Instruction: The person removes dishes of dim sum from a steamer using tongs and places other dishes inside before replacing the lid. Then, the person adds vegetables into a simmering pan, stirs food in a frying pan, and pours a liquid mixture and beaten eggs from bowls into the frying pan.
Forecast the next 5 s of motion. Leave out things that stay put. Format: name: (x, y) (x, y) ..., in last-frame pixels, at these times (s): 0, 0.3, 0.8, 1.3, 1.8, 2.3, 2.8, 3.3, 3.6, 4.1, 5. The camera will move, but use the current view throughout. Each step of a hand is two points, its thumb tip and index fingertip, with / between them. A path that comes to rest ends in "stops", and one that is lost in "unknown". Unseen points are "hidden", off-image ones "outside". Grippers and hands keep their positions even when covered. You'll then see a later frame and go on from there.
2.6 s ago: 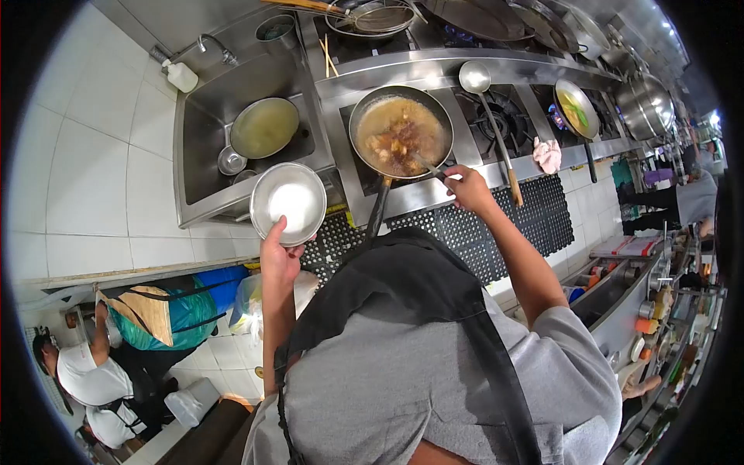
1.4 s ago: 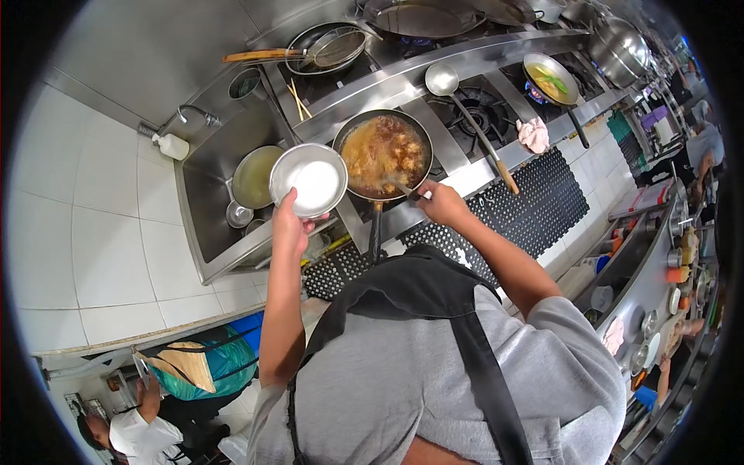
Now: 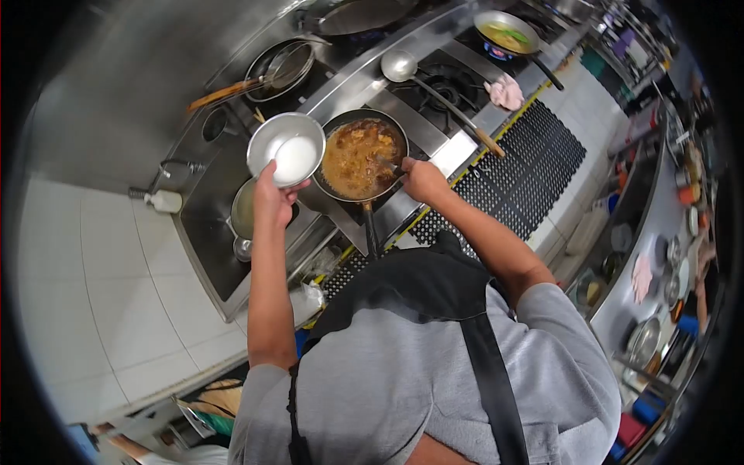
steel bowl of white slurry: (286, 149) (292, 151) (304, 147) (313, 143) (317, 145) (311, 151) (308, 146) (317, 141) (322, 137) (327, 140) (302, 153)
metal stirring spoon: (394, 171) (397, 172) (397, 163) (398, 173) (395, 170) (406, 164) (410, 158) (411, 147) (402, 162) stops
left hand: (273, 161)/(285, 158) (279, 159)/(291, 161) (291, 154)/(284, 156) (299, 149)/(287, 150) (299, 150)/(291, 154) (297, 160)/(291, 168) (293, 156)/(284, 166) (302, 150)/(291, 159) (307, 145)/(294, 154) (312, 148)/(299, 156) (288, 163)/(281, 170)
right hand: (407, 179)/(406, 170) (412, 181)/(413, 174) (412, 179)/(415, 172) (410, 179)/(412, 173) (416, 175)/(417, 169) (426, 163)/(426, 157) (430, 156)/(430, 151) (432, 148)/(431, 142) (425, 160)/(423, 154) stops

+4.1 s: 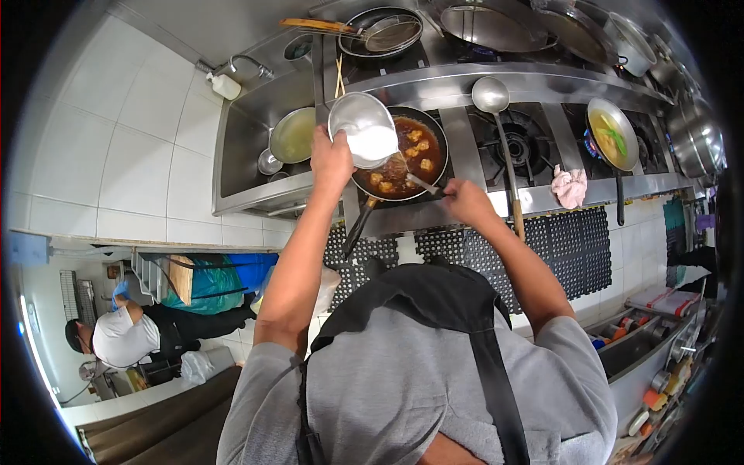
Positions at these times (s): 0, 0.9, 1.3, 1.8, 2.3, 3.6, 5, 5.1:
steel bowl of white slurry: (363, 130) (338, 127) (340, 129) (349, 126) (366, 127) (366, 228) (302, 262) (303, 262)
metal stirring spoon: (424, 185) (421, 188) (412, 182) (415, 187) (438, 188) (434, 186) (442, 173) (431, 161)
left hand: (342, 131)/(332, 129) (318, 130)/(313, 130) (323, 140)/(334, 143) (332, 130)/(325, 129) (346, 129)/(336, 124) (348, 237)/(357, 237) (288, 274)/(297, 270) (290, 274)/(299, 271)

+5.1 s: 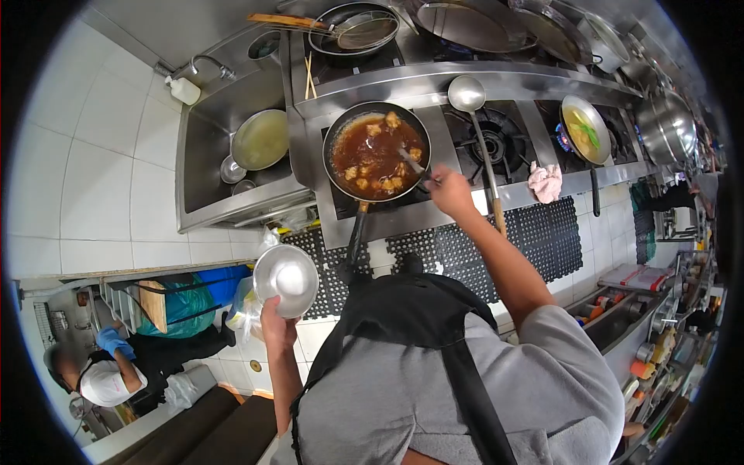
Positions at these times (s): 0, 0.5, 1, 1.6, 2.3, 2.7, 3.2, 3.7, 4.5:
steel bowl of white slurry: (286, 280) (289, 282) (286, 283) (295, 275) (294, 285) (295, 266) (295, 160) (317, 127) (358, 111)
metal stirring spoon: (415, 165) (402, 162) (401, 169) (405, 141) (411, 197) (416, 166) (445, 162) (415, 174) (419, 192)
left hand: (274, 295)/(282, 290) (275, 298)/(283, 290) (272, 298)/(278, 290) (280, 290)/(287, 283) (279, 300)/(289, 294) (275, 279)/(285, 273) (273, 174)/(264, 162) (295, 134)/(288, 127) (332, 111)/(320, 94)
right hand: (430, 186)/(436, 182) (419, 185)/(426, 180) (417, 187)/(424, 183) (451, 151)/(442, 142) (432, 205)/(439, 206) (432, 184)/(441, 175) (484, 202)/(488, 193) (427, 193)/(431, 187) (434, 205)/(444, 203)

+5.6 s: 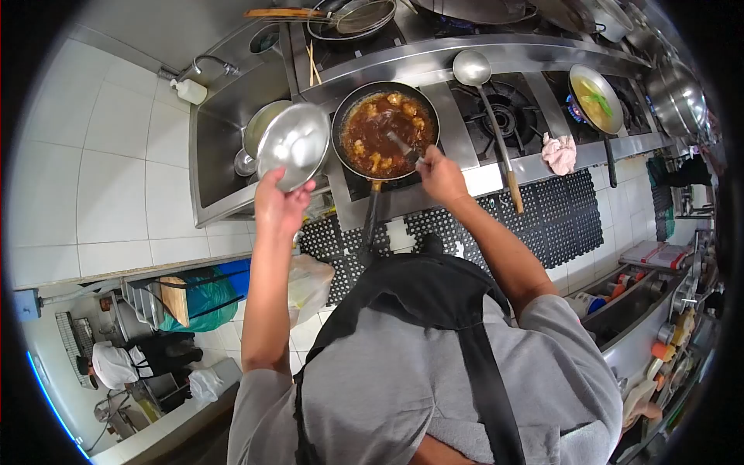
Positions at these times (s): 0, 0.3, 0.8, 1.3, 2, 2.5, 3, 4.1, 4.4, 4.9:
steel bowl of white slurry: (293, 146) (275, 219) (278, 250) (286, 263) (301, 255) (299, 245) (274, 240) (245, 256) (263, 238) (476, 230)
metal stirring spoon: (405, 148) (437, 148) (427, 142) (422, 168) (428, 170) (430, 147) (433, 154) (265, 144) hidden hidden
steel bowl of beaten egg: hidden hidden hidden hidden hidden hidden hidden hidden (579, 442) (597, 424)
left hand: (279, 169)/(291, 164) (265, 236)/(277, 228) (271, 268)/(280, 260) (277, 280)/(287, 273) (290, 272)/(302, 265) (286, 260)/(295, 253) (259, 255)/(272, 250) (230, 268)/(240, 261) (247, 245)/(261, 238) (467, 241)/(464, 236)
right hand: (426, 165)/(434, 162) (452, 165)/(459, 162) (446, 160)/(455, 157) (438, 180)/(445, 176) (441, 181)/(449, 176) (434, 166)/(440, 161) (427, 180)/(430, 171) (252, 167)/(255, 167) (407, 242)/(397, 238) (587, 421)/(585, 420)

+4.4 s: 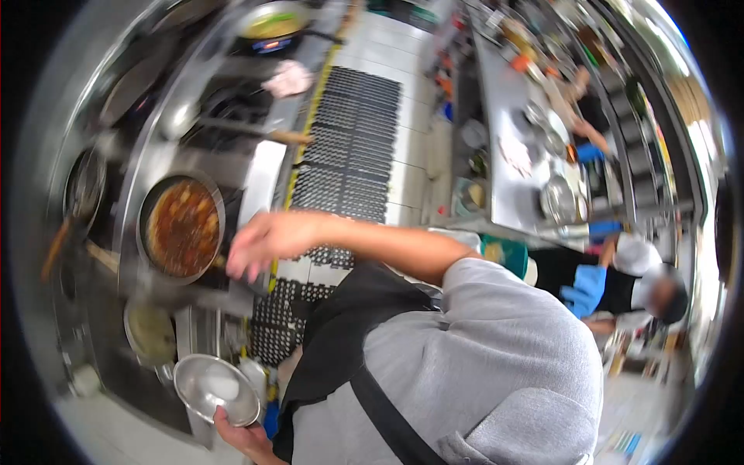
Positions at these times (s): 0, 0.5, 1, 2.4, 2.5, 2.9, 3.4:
steel bowl of white slurry: (216, 391) (279, 187) (338, 141) (259, 321) (254, 345) (259, 384) (256, 384)
steel bowl of beaten egg: (553, 142) (559, 138) (553, 144) (233, 182) (160, 251) (82, 316) (89, 280)
left hand: (215, 408)/(217, 393) (279, 199)/(279, 201) (343, 140)/(332, 148) (254, 351)/(252, 339) (253, 373)/(251, 361) (268, 408)/(261, 397) (260, 408)/(256, 395)
right hand: (245, 257)/(243, 265) (552, 149)/(550, 151) (557, 162)/(556, 163) (305, 132)/(309, 131) (252, 152)/(258, 150) (152, 177)/(157, 171) (165, 148)/(167, 140)

